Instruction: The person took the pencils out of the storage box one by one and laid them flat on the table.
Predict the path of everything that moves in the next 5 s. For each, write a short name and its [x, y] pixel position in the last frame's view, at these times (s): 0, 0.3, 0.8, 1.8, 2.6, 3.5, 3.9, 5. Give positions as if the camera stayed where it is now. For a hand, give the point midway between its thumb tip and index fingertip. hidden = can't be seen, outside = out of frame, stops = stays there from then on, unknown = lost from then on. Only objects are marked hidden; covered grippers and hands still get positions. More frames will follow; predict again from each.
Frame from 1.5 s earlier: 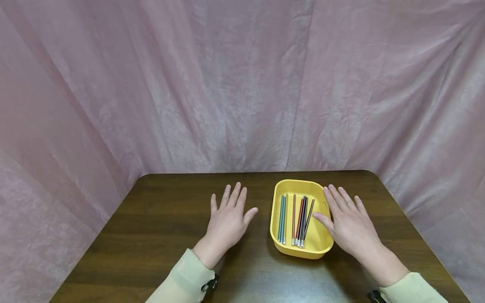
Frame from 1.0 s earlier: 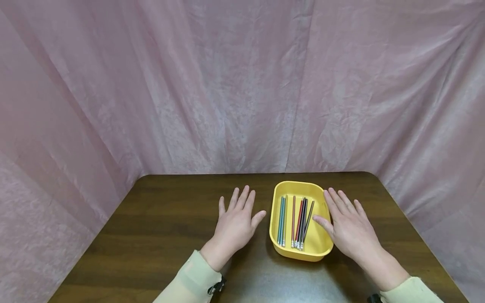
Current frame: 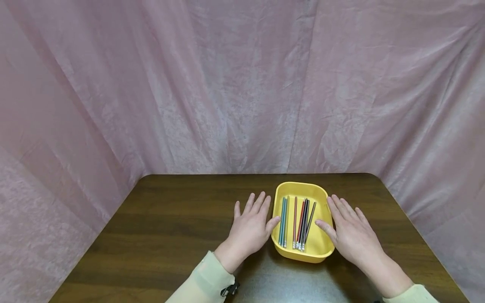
yellow storage box: [303, 221] [303, 221] [303, 221] hidden [291, 220] [280, 216] [275, 213] [268, 213]
teal pencil: [282, 221] [282, 221] [282, 221] hidden [270, 220] [261, 217] [254, 212] [250, 211]
teal pencil: [285, 222] [285, 222] [285, 222] hidden [273, 221] [264, 218] [257, 212] [252, 212]

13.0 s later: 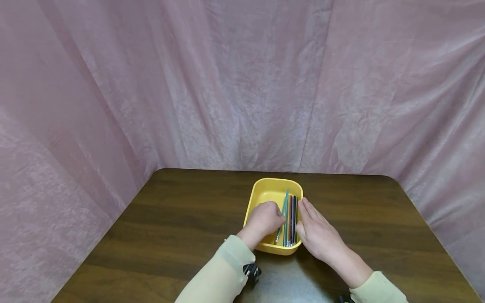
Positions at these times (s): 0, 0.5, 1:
teal pencil: [283, 216] [278, 213] [270, 205]
left hand: [276, 220] [272, 216] [264, 209]

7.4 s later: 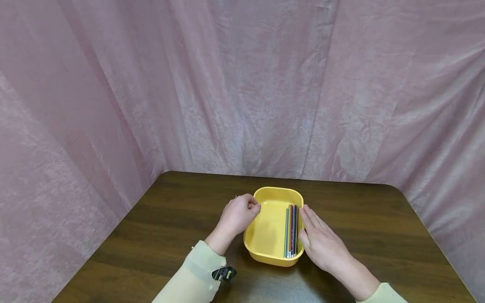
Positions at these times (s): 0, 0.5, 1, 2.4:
left hand: [255, 205] [265, 210] [274, 218] [285, 232]

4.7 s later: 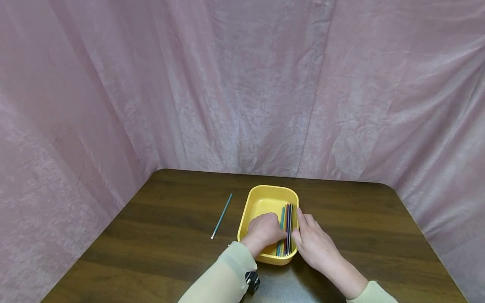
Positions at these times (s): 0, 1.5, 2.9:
teal pencil: [280, 231] [281, 230] [271, 219]
left hand: [279, 232] [276, 231] [266, 217]

